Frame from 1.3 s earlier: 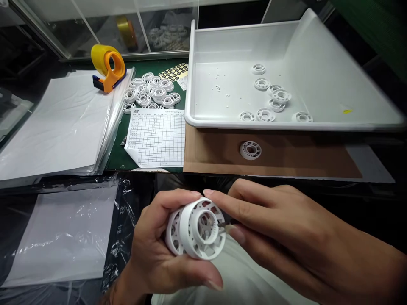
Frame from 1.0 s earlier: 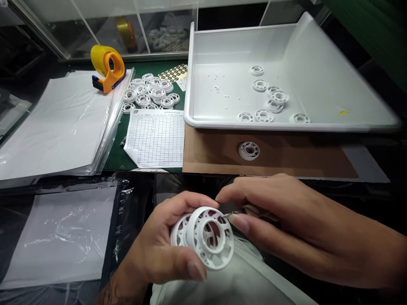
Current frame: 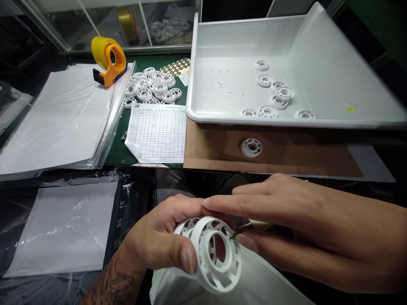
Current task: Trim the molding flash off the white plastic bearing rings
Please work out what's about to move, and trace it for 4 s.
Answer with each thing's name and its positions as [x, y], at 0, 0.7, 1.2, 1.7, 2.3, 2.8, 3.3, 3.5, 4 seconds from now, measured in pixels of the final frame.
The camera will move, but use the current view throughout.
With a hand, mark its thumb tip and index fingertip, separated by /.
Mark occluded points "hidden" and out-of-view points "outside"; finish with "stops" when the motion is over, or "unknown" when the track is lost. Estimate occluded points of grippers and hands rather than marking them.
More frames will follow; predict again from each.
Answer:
metal trimming knife: [253, 225] [239, 239] [242, 238] [239, 239] [234, 240] [230, 236] [274, 178] [266, 153] hidden
white plastic bearing ring: hidden hidden hidden hidden hidden hidden [250, 158] [253, 144] [266, 135]
white plastic bearing ring: hidden hidden hidden hidden hidden hidden [198, 208] [191, 216] [205, 218]
left hand: [197, 264]/[232, 234] [192, 257]/[227, 248] [186, 251]/[219, 240] [186, 250]/[226, 222] [205, 280]/[220, 222] [213, 280]/[225, 224] [191, 214]/[219, 177] [167, 212]/[215, 178] [175, 246]/[218, 174]
right hand: [237, 233]/[196, 223] [237, 238]/[193, 212] [240, 237]/[196, 226] [282, 294]/[224, 238] [244, 246]/[201, 200] [238, 235]/[202, 209] [247, 173]/[244, 169] [255, 148]/[256, 148] [247, 245]/[224, 231]

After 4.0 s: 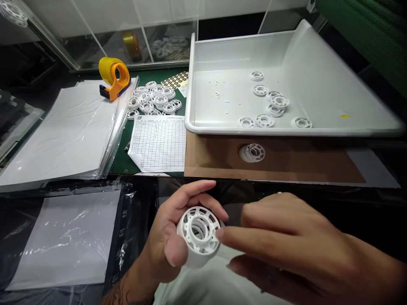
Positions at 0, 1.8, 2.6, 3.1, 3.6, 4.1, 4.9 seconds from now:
metal trimming knife: hidden hidden [284, 188] [267, 161] [303, 177] [283, 234] [299, 223]
white plastic bearing ring: [200, 230] hidden [262, 147] hidden hidden hidden hidden
white plastic bearing ring: hidden [188, 219] [257, 167] [257, 149] stops
white plastic bearing ring: hidden hidden [217, 203] [209, 201] [211, 207] [213, 217] [214, 217]
left hand: [174, 257]/[215, 186] [142, 244]/[194, 173] [229, 217]/[221, 169] [200, 197]/[210, 168] [179, 211]/[211, 173] [171, 176]/[216, 172] [165, 177]/[221, 172]

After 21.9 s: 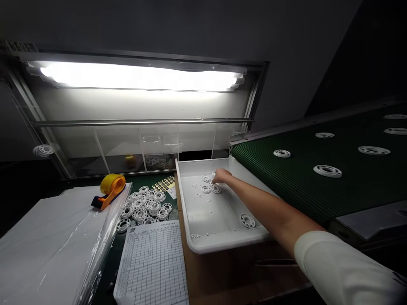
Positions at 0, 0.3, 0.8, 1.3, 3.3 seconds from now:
stack of white bearing rings: [215, 179] [213, 183] [203, 185] outside outside
right hand: [212, 181]/[216, 178] [209, 184]/[213, 182] [196, 186]/[200, 184] outside outside

